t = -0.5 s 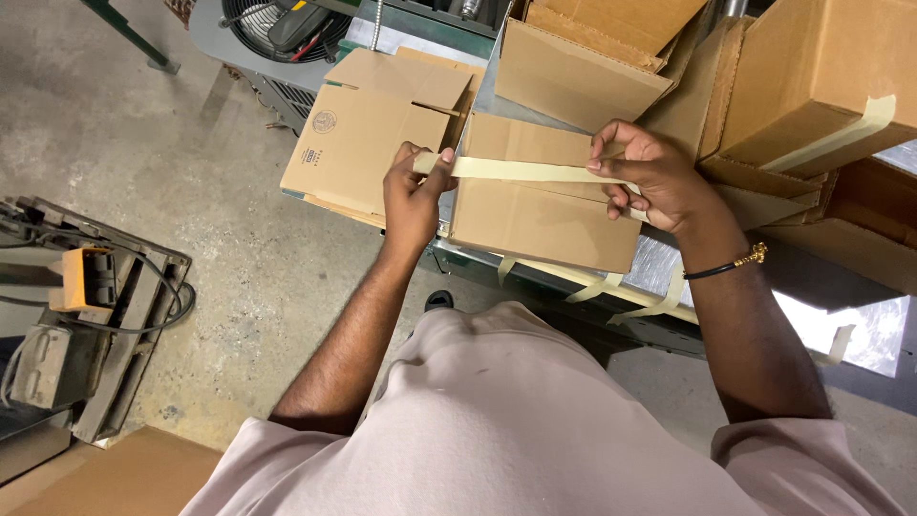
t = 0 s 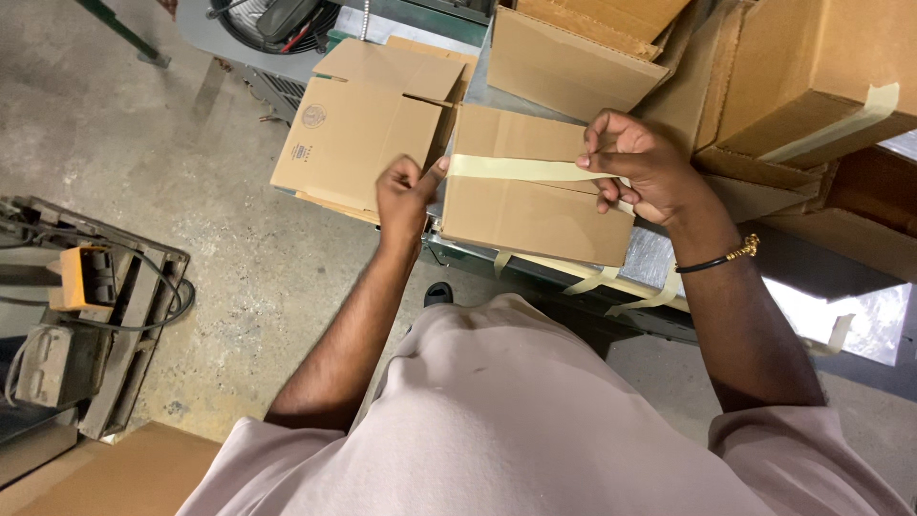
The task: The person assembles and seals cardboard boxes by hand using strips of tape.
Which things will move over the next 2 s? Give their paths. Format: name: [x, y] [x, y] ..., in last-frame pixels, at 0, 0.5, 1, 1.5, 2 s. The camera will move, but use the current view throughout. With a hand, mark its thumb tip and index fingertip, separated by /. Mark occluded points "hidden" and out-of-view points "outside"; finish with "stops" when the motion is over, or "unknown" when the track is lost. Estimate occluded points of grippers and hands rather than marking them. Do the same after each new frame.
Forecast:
strip of cream masking tape: [524, 169] [535, 163] [541, 175] [528, 183] [502, 211]
small closed cardboard box: [537, 188] [532, 178] [534, 181] [522, 186] [498, 212]
left hand: [445, 158]/[415, 188] [511, 189]/[484, 152] [507, 190]/[487, 148] [497, 194]/[477, 152] [440, 187]/[419, 160]
right hand: [579, 163]/[585, 147] [583, 169]/[589, 150] [613, 197]/[638, 193] [621, 213]/[623, 200] [594, 226]/[597, 213]

